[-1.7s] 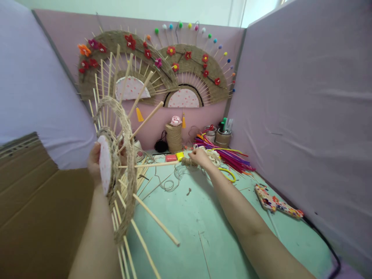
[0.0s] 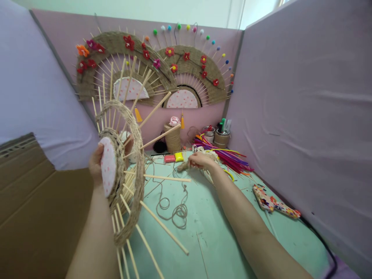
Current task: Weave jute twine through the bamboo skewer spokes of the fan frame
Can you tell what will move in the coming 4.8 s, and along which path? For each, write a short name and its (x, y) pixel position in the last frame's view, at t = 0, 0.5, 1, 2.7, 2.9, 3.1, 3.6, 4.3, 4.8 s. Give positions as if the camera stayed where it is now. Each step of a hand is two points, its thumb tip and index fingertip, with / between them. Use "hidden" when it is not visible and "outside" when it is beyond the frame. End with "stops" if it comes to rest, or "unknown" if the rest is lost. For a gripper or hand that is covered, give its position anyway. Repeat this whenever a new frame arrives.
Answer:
semicircular fan frame with bare bamboo spokes: (122, 169) (123, 170) (125, 170) (160, 180) (173, 185) (173, 186) (186, 190) (184, 218) (185, 218)
loose length of jute twine: (177, 190) (195, 195) (190, 191) (194, 191) (194, 189) (192, 184) (199, 179) (194, 184) (194, 184)
left hand: (100, 143)/(117, 133) (102, 144)/(121, 135) (105, 143)/(121, 133) (149, 148)/(160, 145) (159, 154)/(169, 151) (160, 155)/(171, 154) (172, 162)/(181, 162) (172, 190)/(176, 195) (174, 192)/(177, 196)
right hand: (190, 159)/(190, 163) (238, 137)/(230, 144) (197, 155)/(198, 159) (179, 153)/(175, 147) (181, 150)/(180, 149) (187, 148)/(187, 150) (202, 147)/(203, 147) (201, 159)/(201, 157) (206, 151)/(204, 144)

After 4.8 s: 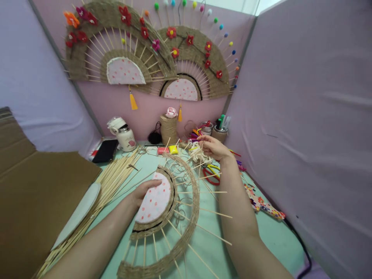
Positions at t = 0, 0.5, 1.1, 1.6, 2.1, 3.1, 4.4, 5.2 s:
semicircular fan frame with bare bamboo spokes: (171, 211) (172, 212) (169, 206) (171, 203) (172, 208) (173, 210) (177, 201) (180, 204)
left hand: (162, 184)/(165, 189) (162, 185)/(165, 190) (157, 180)/(161, 185) (159, 182)/(163, 187) (160, 184)/(164, 189) (162, 184)/(165, 189) (168, 144)/(179, 148) (173, 151)/(180, 150)
right hand: (200, 146)/(199, 139) (191, 148)/(192, 146) (165, 148)/(168, 149) (173, 145)/(172, 143) (177, 140)/(177, 137) (163, 149)/(161, 150) (171, 146)/(171, 146) (186, 132)/(185, 135)

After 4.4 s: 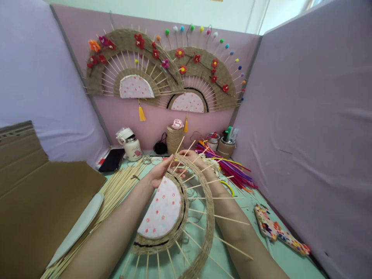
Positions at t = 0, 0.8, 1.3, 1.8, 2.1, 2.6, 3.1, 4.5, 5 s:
semicircular fan frame with bare bamboo spokes: (181, 221) (184, 224) (184, 223) (179, 220) (175, 221) (174, 219) (174, 215) (165, 220) (164, 222)
loose length of jute twine: (193, 190) (195, 192) (195, 191) (192, 186) (190, 188) (189, 190) (187, 191) (183, 190) (190, 190)
left hand: (174, 156)/(185, 161) (178, 163)/(186, 163) (179, 164)/(185, 164) (172, 157)/(178, 156) (170, 158)/(175, 156) (167, 156)/(173, 150) (164, 155)/(169, 149) (163, 157)/(168, 152) (161, 156)/(166, 152)
right hand: (177, 158)/(177, 157) (192, 144)/(191, 147) (200, 138)/(197, 144) (189, 154)/(193, 158) (188, 172)/(188, 173) (181, 159)/(177, 153) (178, 152)/(177, 153) (174, 161)/(172, 160) (190, 147)/(189, 146)

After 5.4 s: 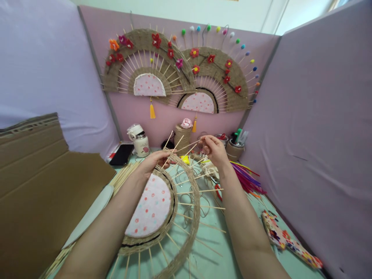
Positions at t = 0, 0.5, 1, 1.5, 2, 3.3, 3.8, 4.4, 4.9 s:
semicircular fan frame with bare bamboo spokes: (171, 217) (170, 215) (170, 213) (169, 212) (168, 211) (166, 202) (169, 200) (174, 214) (173, 218)
left hand: (171, 154)/(176, 151) (165, 150)/(171, 144) (163, 147)/(169, 141) (163, 148)/(171, 144) (161, 148)/(173, 148) (151, 147)/(161, 145) (151, 148)/(161, 147) (152, 164)/(158, 160) (157, 166)/(155, 158)
right hand: (205, 138)/(202, 139) (203, 141)/(195, 151) (198, 152)/(195, 160) (202, 160)/(192, 165) (193, 166)/(187, 167) (192, 153)/(192, 154) (186, 167)/(182, 164) (186, 173)/(185, 175) (184, 175)/(187, 177)

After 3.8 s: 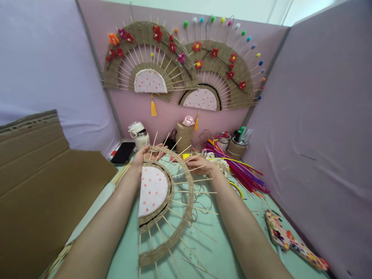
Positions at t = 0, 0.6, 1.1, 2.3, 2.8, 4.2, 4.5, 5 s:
semicircular fan frame with bare bamboo spokes: (170, 198) (175, 212) (175, 216) (171, 220) (171, 219) (168, 218) (167, 218) (165, 210)
loose length of jute twine: (199, 190) (199, 189) (198, 189) (199, 187) (202, 180) (199, 192) (199, 193) (199, 187)
left hand: (152, 146)/(162, 145) (153, 163)/(159, 158) (158, 165)/(156, 156) (173, 164)/(174, 168) (172, 164)/(173, 167) (183, 171)/(187, 171) (184, 171)/(183, 176) (179, 166)/(177, 170)
right hand: (187, 165)/(184, 163) (188, 171)/(187, 173) (185, 173)/(188, 175) (195, 173)/(195, 173) (202, 165)/(202, 167) (192, 188)/(186, 185) (192, 186)/(186, 184) (199, 176)/(196, 177)

